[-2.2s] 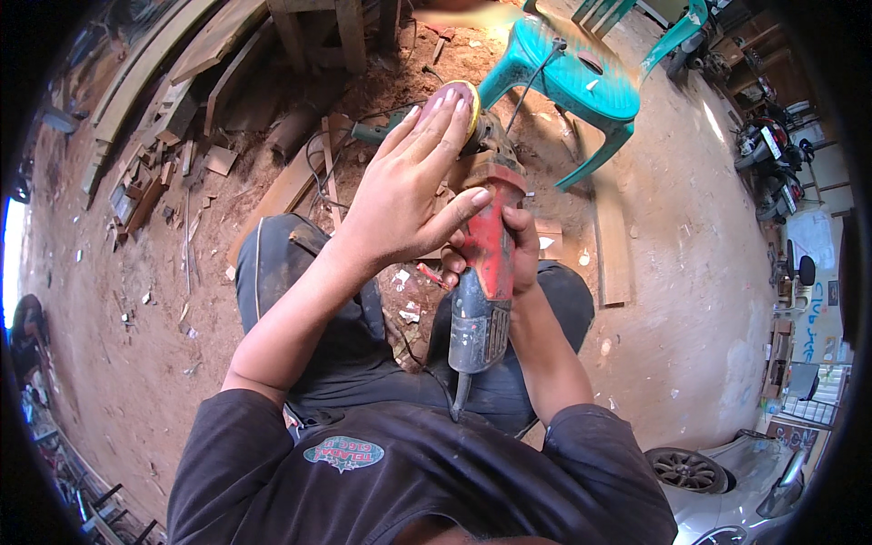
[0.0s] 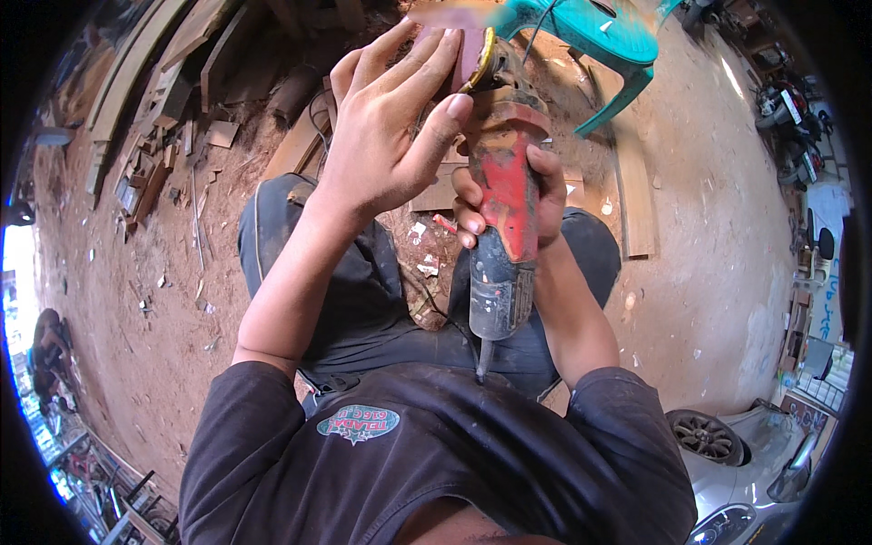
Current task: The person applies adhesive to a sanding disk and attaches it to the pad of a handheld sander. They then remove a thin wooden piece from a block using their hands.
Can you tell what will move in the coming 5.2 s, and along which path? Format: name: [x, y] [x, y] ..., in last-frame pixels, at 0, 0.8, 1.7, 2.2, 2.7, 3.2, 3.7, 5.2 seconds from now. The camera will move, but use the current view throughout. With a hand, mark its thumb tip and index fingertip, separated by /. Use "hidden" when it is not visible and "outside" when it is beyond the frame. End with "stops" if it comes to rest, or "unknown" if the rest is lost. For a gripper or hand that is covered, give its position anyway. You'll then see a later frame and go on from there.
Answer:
red angle grinder sander: [503, 191] [491, 186] [492, 186] [494, 185] [483, 195] [480, 194] [475, 195] [500, 186]
maroon sanding disk: [452, 52] [432, 57] [455, 54] [445, 58] [407, 70] [405, 66] [399, 69] [443, 55]
left hand: [457, 99]/[460, 31] [391, 61]/[424, 24] [450, 92]/[454, 50] [416, 65]/[440, 49] [409, 54]/[372, 7] [398, 51]/[382, 11] [381, 45]/[374, 10] [455, 99]/[448, 50]
right hand: [538, 143]/[471, 144] [517, 138]/[463, 157] [512, 138]/[462, 158] [514, 137]/[463, 160] [497, 151]/[449, 169] [489, 162]/[448, 172] [483, 168]/[442, 170] [526, 147]/[466, 133]

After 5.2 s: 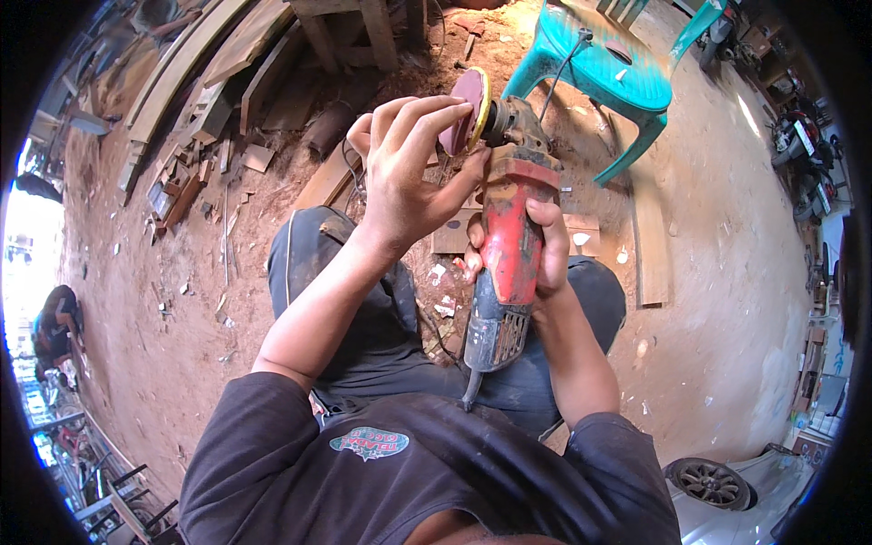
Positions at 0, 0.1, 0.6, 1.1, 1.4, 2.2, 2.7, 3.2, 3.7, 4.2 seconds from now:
maroon sanding disk: [463, 112] [462, 112] [472, 107] [482, 107] [484, 107] [461, 113] [466, 111] [477, 109] [467, 114] [464, 120]
left hand: [473, 152]/[467, 108] [472, 151]/[467, 109] [480, 141]/[475, 123] [486, 136]/[487, 125] [489, 139]/[487, 121] [460, 142]/[464, 114] [470, 145]/[467, 111] [466, 133]/[470, 109] [464, 124]/[468, 91] [471, 137]/[460, 96]
right hand: [536, 199]/[483, 183] [536, 199]/[485, 179] [539, 194]/[481, 218] [536, 192]/[487, 209] [541, 194]/[488, 210] [514, 202]/[467, 215] [521, 196]/[473, 212] [532, 194]/[478, 216] [548, 212]/[478, 203] [549, 218]/[472, 207]

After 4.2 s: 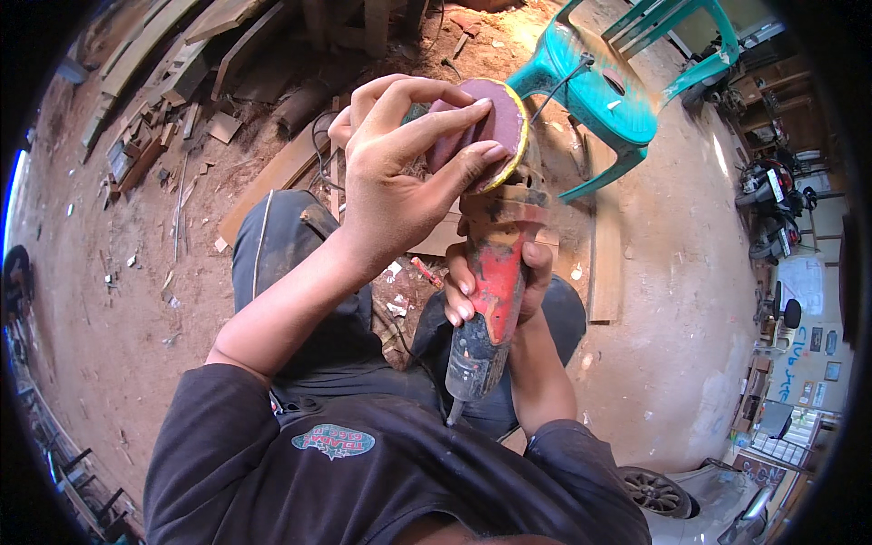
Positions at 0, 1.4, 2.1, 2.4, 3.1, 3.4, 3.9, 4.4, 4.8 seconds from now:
maroon sanding disk: [480, 132] [458, 130] [500, 123] [475, 128] [477, 127] [485, 122] [468, 122] stops
left hand: [482, 151]/[482, 106] [466, 110]/[457, 87] [478, 168]/[503, 118] [487, 160]/[489, 115] [472, 153]/[479, 121] [473, 137]/[473, 109] [459, 125]/[457, 117] [456, 126]/[445, 126] [460, 127]/[451, 120]
right hand: [539, 243]/[461, 219] [521, 218]/[460, 202] [547, 219]/[484, 198] [521, 217]/[467, 192] [512, 210]/[459, 222] [518, 215]/[465, 230] [507, 221]/[453, 240] stops

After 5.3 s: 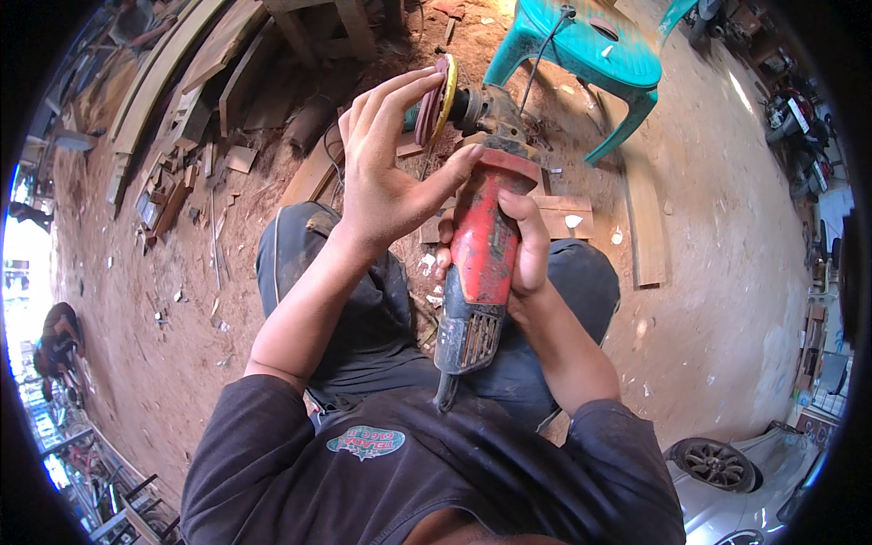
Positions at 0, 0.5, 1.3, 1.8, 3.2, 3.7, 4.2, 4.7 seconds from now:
red angle grinder sander: [485, 234] [482, 237] [490, 238] [488, 238] [520, 238] [509, 248] [518, 238] [522, 240]
maroon sanding disk: [433, 101] [423, 105] [445, 97] [441, 95] [468, 89] [446, 102] [458, 92] [462, 102]
left hand: [465, 143]/[440, 76] [435, 142]/[430, 76] [453, 132]/[447, 94] [445, 135]/[451, 102] [441, 138]/[452, 76] [451, 143]/[430, 97] [443, 132]/[437, 113] [470, 133]/[457, 88]
right hand: [512, 189]/[454, 210] [505, 202]/[447, 224] [522, 180]/[464, 199] [519, 185]/[460, 219] [554, 178]/[487, 196] [534, 181]/[460, 203] [543, 173]/[468, 192] [534, 180]/[456, 199]

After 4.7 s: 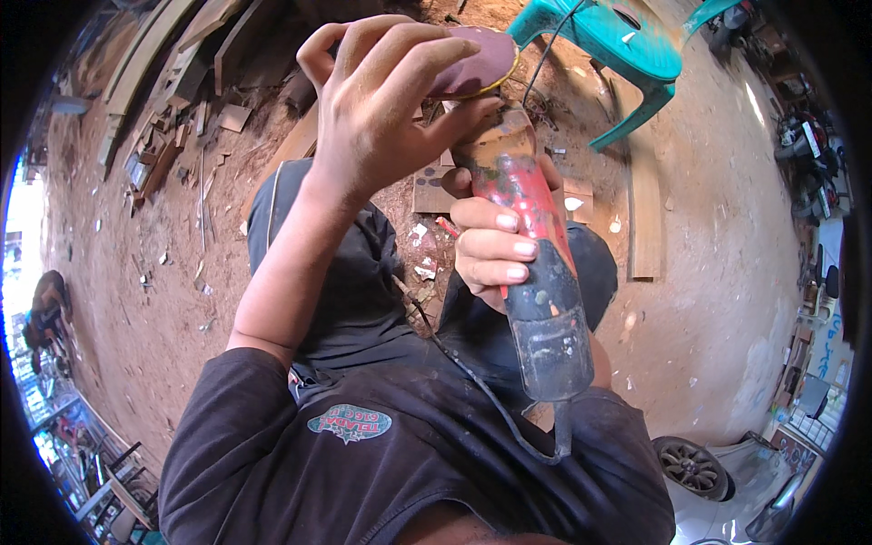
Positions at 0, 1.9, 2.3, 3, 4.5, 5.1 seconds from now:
red angle grinder sander: [525, 218] [545, 201] [541, 207] [527, 201] [504, 210] [502, 212]
maroon sanding disk: [471, 61] [499, 50] [488, 53] [483, 65] [487, 72] [482, 67]
left hand: [477, 97]/[468, 45] [443, 83]/[461, 48] [444, 81]/[460, 61] [463, 107]/[474, 65] [428, 118]/[482, 82] [422, 117]/[477, 80]
right hand: [543, 155]/[456, 166] [577, 146]/[494, 148] [570, 151]/[503, 159] [562, 145]/[513, 168] [544, 145]/[480, 169] [542, 145]/[479, 165]

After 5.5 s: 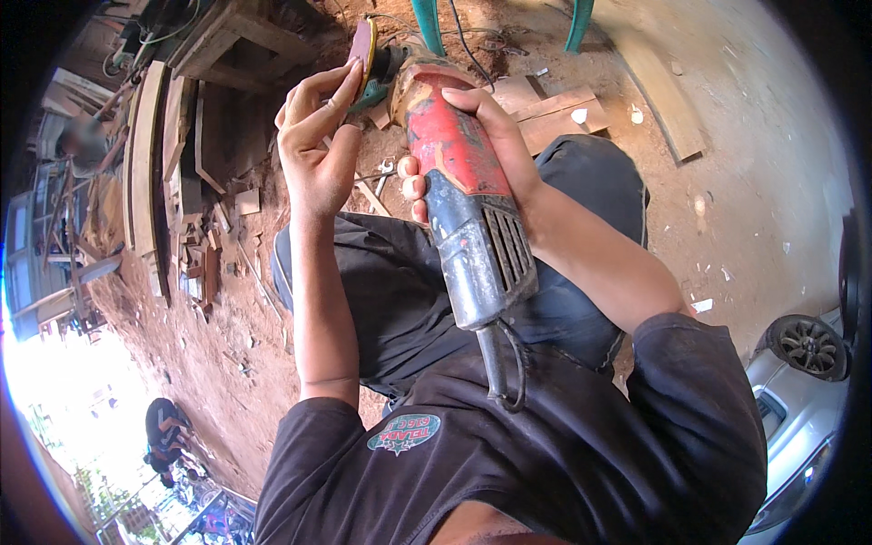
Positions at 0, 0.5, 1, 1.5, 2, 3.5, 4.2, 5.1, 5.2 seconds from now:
red angle grinder sander: [456, 166] [453, 165] [454, 166] [455, 166] [455, 166] [459, 165] [461, 168] [453, 187] [453, 186]
maroon sanding disk: [361, 56] [357, 60] [358, 57] [355, 57] [360, 57] [361, 55] [343, 61] [320, 87] [317, 88]
left hand: [347, 127]/[364, 68] [344, 129]/[367, 75] [347, 129]/[365, 71] [344, 130]/[361, 69] [347, 130]/[367, 70] [348, 127]/[370, 72] [328, 112]/[333, 69] [313, 91]/[314, 61] [313, 93]/[314, 62]
right hand: [452, 87]/[412, 137] [449, 90]/[406, 144] [454, 89]/[408, 144] [454, 89]/[407, 144] [455, 87]/[410, 139] [457, 84]/[412, 134] [451, 85]/[408, 138] [434, 117]/[394, 171] [433, 121]/[394, 176]

